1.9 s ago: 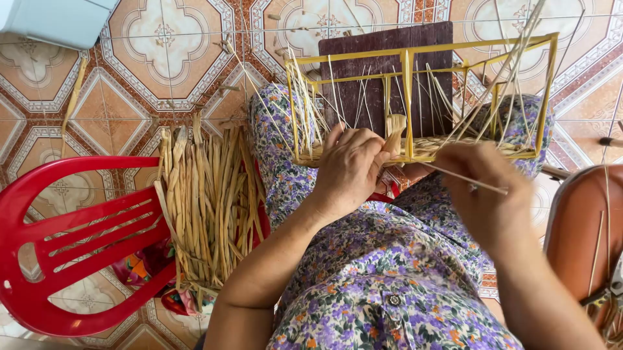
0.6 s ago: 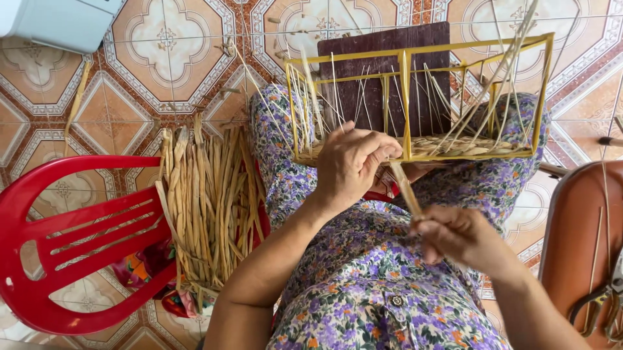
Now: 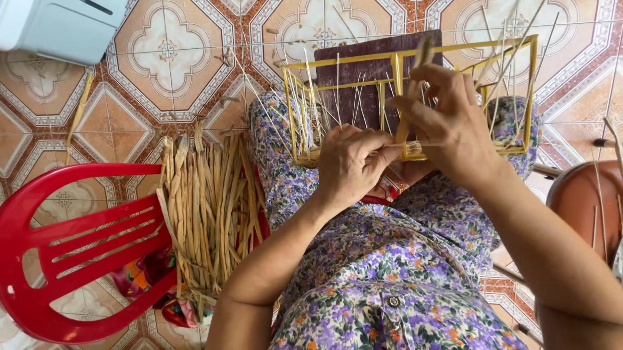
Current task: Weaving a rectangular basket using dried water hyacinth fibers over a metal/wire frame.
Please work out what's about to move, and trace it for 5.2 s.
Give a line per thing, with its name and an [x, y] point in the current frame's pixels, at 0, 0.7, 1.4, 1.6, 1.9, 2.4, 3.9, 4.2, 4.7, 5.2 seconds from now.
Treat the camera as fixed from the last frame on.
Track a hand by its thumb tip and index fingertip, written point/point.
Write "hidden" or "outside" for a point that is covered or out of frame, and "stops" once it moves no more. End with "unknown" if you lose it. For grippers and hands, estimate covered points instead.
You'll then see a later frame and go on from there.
yellow wire basket frame with woven base: [406, 104] [405, 103] [407, 102] [405, 104] [405, 100] [406, 100] [405, 120] [403, 115] stops
short dried hyacinth strand: [413, 92] [398, 138] [400, 137] [397, 145] [397, 172] [403, 170] [419, 108] [426, 126] [410, 143] [409, 144]
left hand: [401, 151]/[392, 144] [390, 168]/[381, 141] [396, 164]/[387, 156] [396, 161]/[384, 154] [397, 154]/[381, 149] [397, 156]/[381, 151] [402, 147]/[390, 150] [409, 146]/[398, 150] [401, 171]/[391, 156] [396, 167]/[395, 139]
right hand: [418, 104]/[395, 101] [396, 155]/[385, 124] [416, 149]/[409, 119] [419, 179]/[414, 167] [402, 182]/[401, 201] [410, 181]/[402, 195] [438, 182]/[428, 179] [495, 123]/[486, 109] [424, 127]/[416, 119] [411, 142]/[409, 126]

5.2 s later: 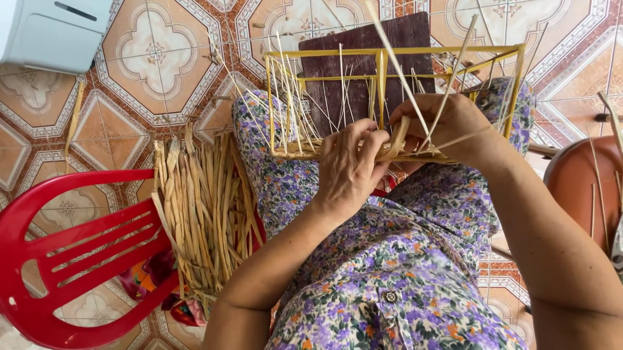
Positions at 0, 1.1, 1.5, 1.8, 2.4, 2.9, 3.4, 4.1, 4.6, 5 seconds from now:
short dried hyacinth strand: [399, 138] [390, 177] [397, 190] [411, 173] [422, 110] [411, 142] [403, 145] [414, 141] [426, 177] [409, 172]
left hand: [388, 162]/[383, 135] [392, 152]/[382, 144] [387, 166]/[395, 151] [387, 165]/[397, 141] [403, 150]/[394, 146] [408, 172]/[395, 146] [403, 164]/[394, 131] [402, 144]/[393, 146] [405, 143]/[392, 143] [410, 151]/[402, 146]
right hand: [400, 136]/[397, 120] [397, 193]/[387, 205] [397, 189]/[388, 180] [424, 179]/[420, 201] [442, 159]/[425, 155] [418, 146]/[413, 122] [414, 143]/[415, 129] [444, 172]/[437, 166] [445, 201]/[437, 209] [409, 190]/[407, 205]

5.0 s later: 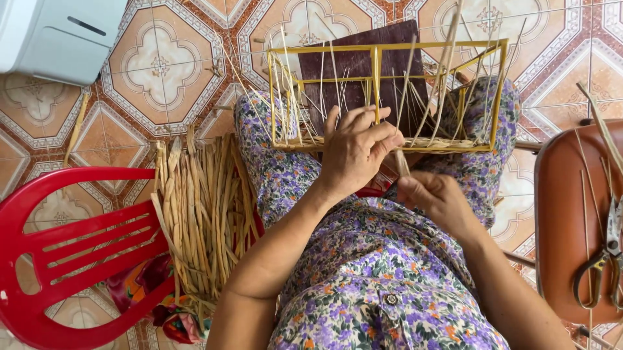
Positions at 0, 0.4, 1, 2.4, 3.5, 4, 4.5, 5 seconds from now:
short dried hyacinth strand: [402, 165] [399, 146] [405, 125] [403, 140] [420, 161] [409, 157] [424, 131] [410, 138]
left hand: [401, 141]/[394, 139] [398, 157]/[390, 140] [403, 137]/[390, 132] [402, 158]/[392, 119] [408, 143]/[395, 135] [410, 155]/[411, 145] [421, 136]/[416, 132] [415, 158]/[407, 128]
right hand: [403, 182]/[402, 199] [413, 160]/[398, 177] [412, 121]/[403, 113] [409, 129]/[407, 125] [443, 172]/[437, 188] [429, 160]/[416, 168] [441, 146]/[426, 132] [432, 126]/[430, 124]

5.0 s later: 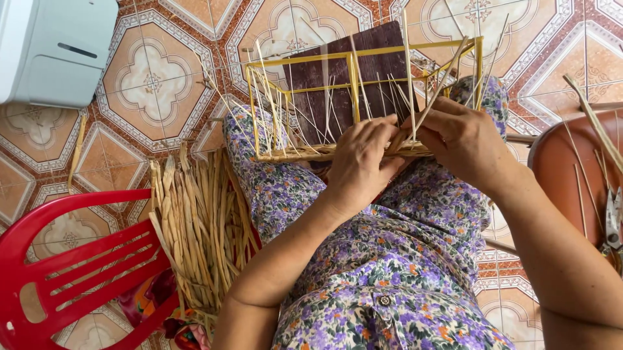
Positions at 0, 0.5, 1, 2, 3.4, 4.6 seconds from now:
yellow wire basket frame with woven base: [364, 101] [362, 101] [363, 102] [365, 102] [332, 119] [374, 105]
short dried hyacinth strand: [397, 141] [401, 142] [401, 151] [402, 167] hidden hidden
left hand: [404, 161]/[393, 131] [403, 158]/[392, 142] [406, 157]/[400, 127] [405, 149]/[400, 146] [381, 138]/[374, 143] [481, 248]/[485, 232]
right hand: [418, 128]/[416, 126] [409, 138]/[408, 130] [410, 147]/[409, 143] [404, 181]/[399, 197] unknown

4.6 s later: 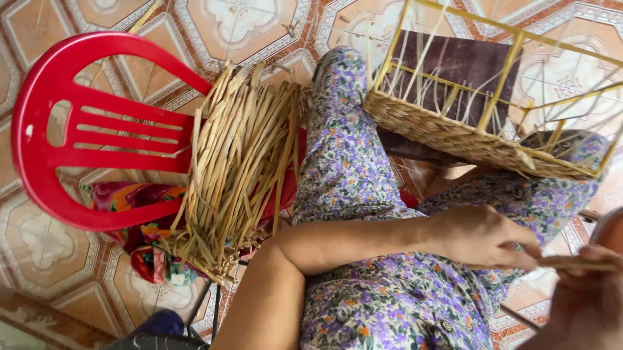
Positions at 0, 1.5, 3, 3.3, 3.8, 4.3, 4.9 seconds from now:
long dried hyacinth strand: [574, 263] [488, 211] [483, 218] [453, 205] [442, 235] [440, 187] [469, 188]
metal scissors with dark handles: outside outside [540, 267] [581, 274] [465, 235] [503, 223] [482, 206]
left hand: [531, 264]/[535, 255] [386, 204]/[384, 207] [381, 214]/[382, 215] [384, 207]/[385, 209] [428, 227]/[426, 216] [420, 179]/[429, 166] [466, 187]/[472, 175]
right hand: [621, 257]/[605, 254] outside [536, 293]/[535, 264] [552, 284]/[578, 264] [473, 262]/[480, 227] [485, 243]/[508, 215] [450, 241]/[498, 197]

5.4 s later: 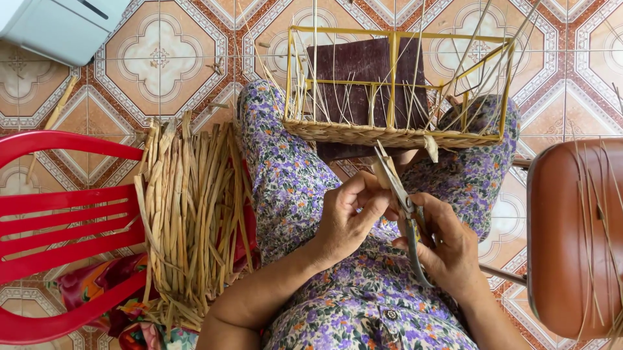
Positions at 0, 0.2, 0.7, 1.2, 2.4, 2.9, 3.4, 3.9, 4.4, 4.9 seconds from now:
yellow wire basket frame with woven base: [397, 87] [397, 87] [397, 87] [397, 87] [397, 87] [397, 87] [397, 87] [397, 87] [392, 99] [393, 97]
short dried hyacinth strand: [431, 148] [431, 148] [431, 148] [431, 148] [431, 148] [431, 148] [431, 148] [431, 148] [423, 167] [423, 164]
long dried hyacinth strand: [389, 185] [387, 194] [355, 191] [373, 208] [393, 177] [488, 254] [459, 231] [457, 180] [437, 158] [443, 158]
metal scissors with dark handles: [408, 207] [416, 214] [482, 213] [461, 222] [612, 260] [609, 263] [605, 267] [597, 274] stops
left hand: [386, 194]/[387, 196] [386, 197]/[390, 198] [346, 187]/[345, 187] [359, 207]/[358, 200] [370, 175]/[379, 173] [455, 248]/[453, 242] [369, 212]/[365, 209] [406, 169]/[414, 135] [408, 158]/[408, 150] [420, 151]/[414, 146]
right hand: [394, 241]/[416, 197] [403, 243]/[418, 207] [496, 267]/[489, 195] [487, 276]/[467, 200] [602, 290]/[605, 267] [555, 260]/[548, 255] unknown

